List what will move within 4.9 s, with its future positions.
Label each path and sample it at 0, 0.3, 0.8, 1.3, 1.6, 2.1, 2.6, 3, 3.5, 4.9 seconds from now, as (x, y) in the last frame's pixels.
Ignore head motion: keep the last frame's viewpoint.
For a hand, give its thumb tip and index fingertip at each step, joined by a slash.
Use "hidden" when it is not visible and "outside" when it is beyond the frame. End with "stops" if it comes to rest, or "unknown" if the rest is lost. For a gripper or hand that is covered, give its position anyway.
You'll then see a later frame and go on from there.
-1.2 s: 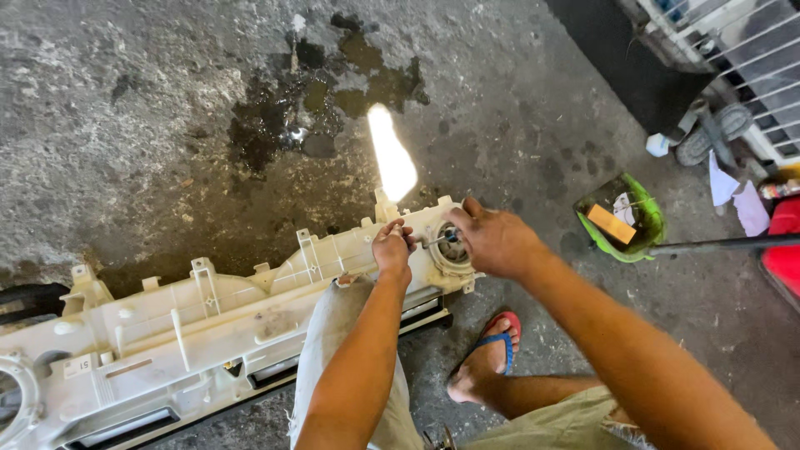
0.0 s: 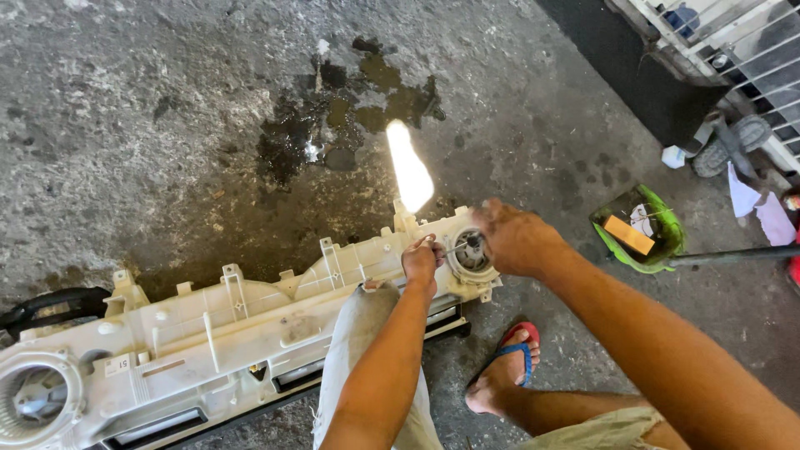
long screwdriver with black and green handle: (462, 246) (468, 240) (463, 240) (462, 239) (467, 236) (471, 238) (453, 249) (454, 253) (457, 257) (524, 283)
left hand: (430, 239)/(435, 236) (428, 239)/(433, 234) (417, 237)/(422, 233) (421, 226)/(423, 233) (424, 231)/(425, 234) (425, 233)/(428, 234) (427, 231)/(428, 232) (426, 231)/(427, 232) (429, 232)/(432, 236) (458, 243)/(458, 255)
right hand: (481, 236)/(480, 216) (485, 234)/(480, 211) (473, 235)/(473, 217) (472, 217)/(481, 210) (476, 214)/(492, 213) (483, 218)/(497, 205) (470, 254)/(469, 237) (472, 255)/(481, 245) (470, 266)/(464, 257) (549, 307)/(550, 283)

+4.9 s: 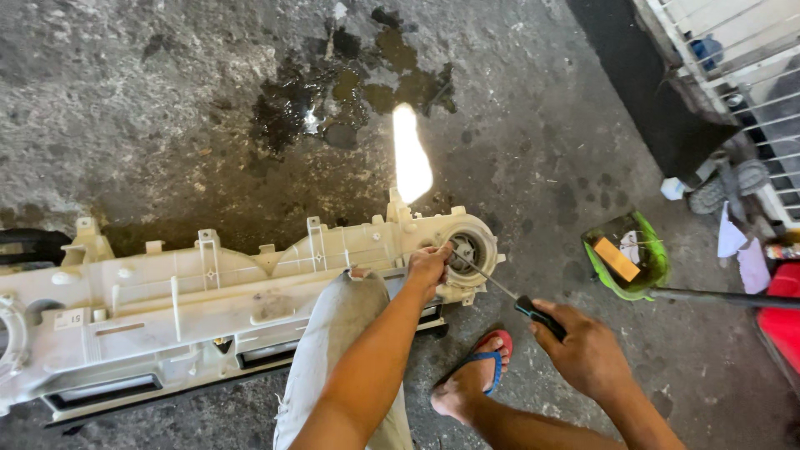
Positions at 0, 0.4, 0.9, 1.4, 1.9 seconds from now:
long screwdriver with black and green handle: (512, 296) (523, 306) (529, 298) (508, 280) (507, 296)
left hand: (450, 243)/(448, 254) (443, 236)/(443, 248) (441, 230)/(443, 238) (415, 226)/(429, 231) (418, 234)/(430, 238)
right hand: (534, 325)/(539, 301) (547, 340)/(550, 313) (561, 327)/(564, 314) (538, 319)/(547, 290) (534, 335)/(543, 308)

